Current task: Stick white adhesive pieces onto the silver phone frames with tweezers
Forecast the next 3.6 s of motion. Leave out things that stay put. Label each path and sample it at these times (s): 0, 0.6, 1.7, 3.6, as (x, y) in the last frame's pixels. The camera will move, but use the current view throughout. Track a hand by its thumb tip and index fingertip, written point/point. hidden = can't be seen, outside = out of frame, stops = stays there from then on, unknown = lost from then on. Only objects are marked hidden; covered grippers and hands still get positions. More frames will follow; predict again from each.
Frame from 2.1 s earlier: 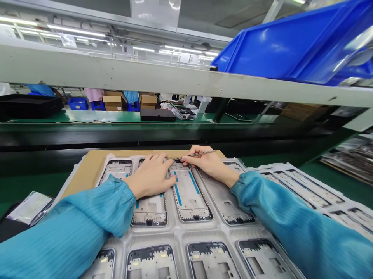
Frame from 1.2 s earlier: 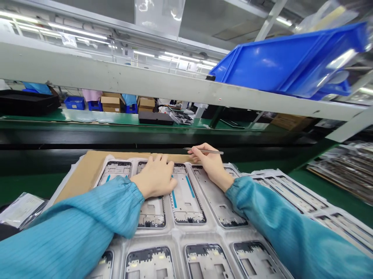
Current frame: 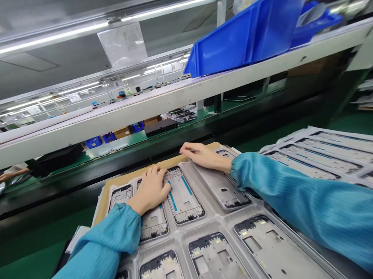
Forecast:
metal tweezers: hidden (156, 146) (145, 177) (142, 178)
silver phone frame: (223, 186) (178, 197) hidden (141, 247)
small plastic bag of white adhesive pieces: (78, 238) (78, 238) (78, 238) (64, 260)
left hand: (164, 184)/(167, 175) (151, 187)/(144, 157) unknown
right hand: (181, 151)/(183, 157) (151, 168)/(138, 156) (134, 182)/(144, 187) (134, 182)/(145, 186)

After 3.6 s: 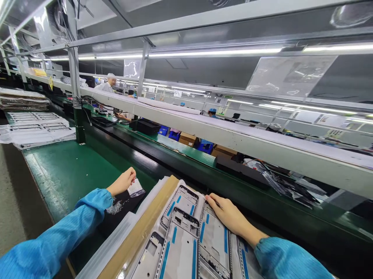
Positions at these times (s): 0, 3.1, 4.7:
metal tweezers: (214, 201) (238, 211) (228, 223)
left hand: (142, 173)/(137, 179) (185, 204)/(181, 177) (183, 220)/(199, 211)
right hand: (205, 196)/(209, 209) (216, 199)/(218, 214) (199, 207)/(203, 219)

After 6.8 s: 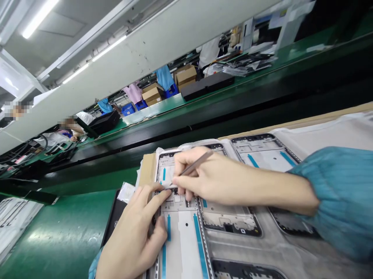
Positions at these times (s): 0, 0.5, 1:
metal tweezers: (190, 168) (196, 185) (190, 189)
left hand: (161, 212)/(179, 189) (163, 213)/(169, 185) (171, 212)/(177, 192)
right hand: (174, 181)/(181, 183) (178, 181)/(182, 190) (180, 207)/(182, 204)

